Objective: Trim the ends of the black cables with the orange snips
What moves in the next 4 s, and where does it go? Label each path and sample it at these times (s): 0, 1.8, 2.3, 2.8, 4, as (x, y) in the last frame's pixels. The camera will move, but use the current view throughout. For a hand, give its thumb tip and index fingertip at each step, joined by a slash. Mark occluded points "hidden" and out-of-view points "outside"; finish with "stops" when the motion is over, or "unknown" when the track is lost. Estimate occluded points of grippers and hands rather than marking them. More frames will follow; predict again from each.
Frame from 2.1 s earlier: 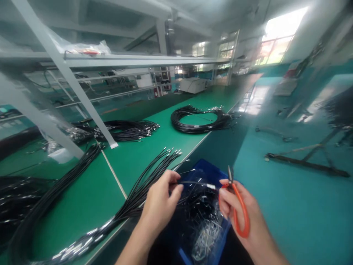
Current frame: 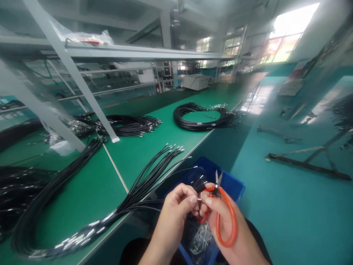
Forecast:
orange-handled snips: (221, 206) (203, 222) (206, 220) (212, 218) (225, 206)
black cable: (154, 201) (142, 202) (149, 201) (148, 202) (158, 200)
left hand: (197, 196)/(196, 202) (185, 192)/(186, 192) (191, 196)/(194, 198) (189, 192)/(191, 193) (200, 204)/(203, 207)
right hand: (208, 195)/(207, 189) (191, 233)/(190, 218) (189, 218)/(188, 211) (199, 217)/(195, 218) (207, 192)/(211, 185)

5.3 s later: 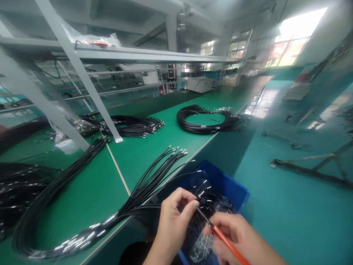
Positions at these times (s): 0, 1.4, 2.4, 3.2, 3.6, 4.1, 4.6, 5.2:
orange-handled snips: (220, 234) (243, 219) (228, 217) (221, 211) (226, 211) (224, 216) (220, 210) (221, 221)
black cable: hidden (162, 206) (158, 206) (147, 207) (156, 206) stops
left hand: (198, 203)/(198, 207) (210, 209)/(214, 216) (208, 211)/(208, 220) (188, 203)/(196, 202) (202, 210)/(201, 215) (199, 211)/(196, 216) (199, 213)/(198, 216) (199, 209)/(197, 214)
right hand: (207, 242)/(206, 231) (223, 203)/(226, 191) (211, 208)/(213, 199) (208, 200)/(211, 195) (209, 196)/(210, 190) (204, 201)/(211, 192) (201, 200)/(207, 188) (207, 205)/(211, 194)

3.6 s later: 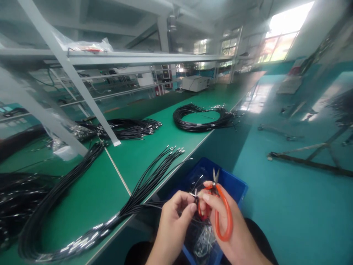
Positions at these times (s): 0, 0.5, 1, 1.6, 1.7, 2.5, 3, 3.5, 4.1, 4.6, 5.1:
orange-handled snips: (220, 202) (218, 207) (214, 202) (215, 212) (210, 212) (209, 222) (211, 219) (214, 219) (219, 217) (225, 207) (220, 206)
black cable: (154, 203) (153, 204) (154, 202) (155, 202) (155, 202) (152, 201) (155, 201) (155, 201) (157, 199) (162, 200) (159, 201)
left hand: (198, 204)/(198, 208) (195, 204)/(193, 209) (195, 206)/(194, 209) (195, 203)/(193, 207) (195, 204)/(193, 207) (190, 196)/(189, 196) (194, 197)/(194, 196) (195, 196)/(197, 198) (195, 196)/(198, 197) (200, 203)/(202, 209) (198, 204)/(200, 210)
right hand: (204, 190)/(205, 185) (199, 195)/(206, 186) (196, 194)/(201, 183) (203, 199)/(206, 188) (201, 199)/(202, 189) (193, 224)/(192, 220) (195, 214)/(195, 215) (200, 214)/(196, 218) (205, 221)/(206, 207) (208, 193)/(211, 187) (203, 196)/(208, 188)

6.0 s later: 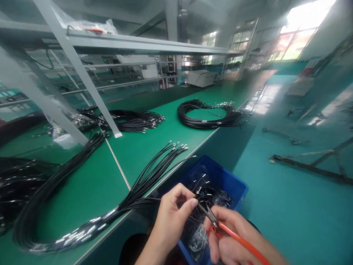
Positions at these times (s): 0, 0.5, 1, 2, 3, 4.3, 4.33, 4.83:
orange-handled snips: (227, 230) (228, 224) (223, 234) (268, 206) (245, 212) (230, 211) (230, 211) (229, 207)
black cable: hidden hidden hidden (147, 159) (166, 204) (156, 202) stops
left hand: (196, 199)/(194, 204) (196, 201)/(197, 207) (195, 201)/(196, 205) (150, 165)/(147, 160) (216, 213)/(214, 220) (201, 198)/(201, 201) (198, 198)/(200, 197) (203, 206)/(205, 207)
right hand: (217, 244)/(206, 226) (211, 227)/(204, 221) (208, 241)/(209, 230) (244, 187)/(245, 181) (225, 196)/(230, 186) (215, 198)/(216, 191) (215, 198)/(216, 191) (213, 195)/(214, 191)

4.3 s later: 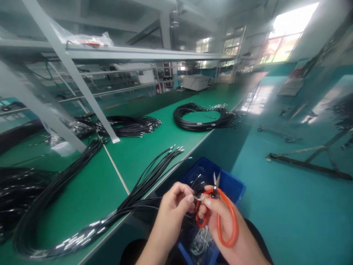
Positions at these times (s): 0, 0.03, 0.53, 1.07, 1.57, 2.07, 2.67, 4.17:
orange-handled snips: (221, 206) (221, 206) (220, 202) (220, 208) (207, 206) (210, 220) (208, 218) (217, 204)
left hand: (194, 196)/(195, 198) (192, 195)/(193, 195) (196, 203)/(198, 204) (198, 201)/(194, 208) (200, 204)/(199, 207) (190, 194)/(190, 194) (193, 196)/(195, 198) (199, 202)/(203, 207)
right hand: (207, 195)/(208, 189) (207, 194)/(208, 188) (205, 192)/(206, 188) (204, 193)/(211, 185) (203, 200)/(201, 190) (193, 224)/(194, 220) (189, 216)/(193, 213) (200, 193)/(206, 186)

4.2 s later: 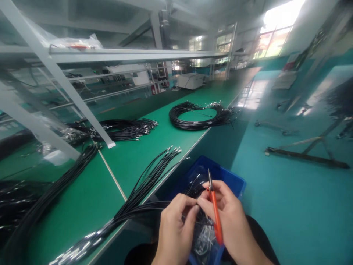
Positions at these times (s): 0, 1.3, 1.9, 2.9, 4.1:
orange-handled snips: (215, 207) (218, 220) (218, 229) (226, 216) (220, 223)
black cable: (152, 205) (146, 207) (146, 207) (149, 205) (144, 208)
left hand: (197, 206)/(201, 211) (190, 203)/(193, 207) (190, 203)/(190, 207) (192, 205)/(195, 212) (192, 207)/(187, 210)
right hand: (198, 196)/(204, 188) (208, 230)/(198, 224) (207, 244)/(202, 230) (204, 211)/(211, 195) (209, 241)/(201, 229)

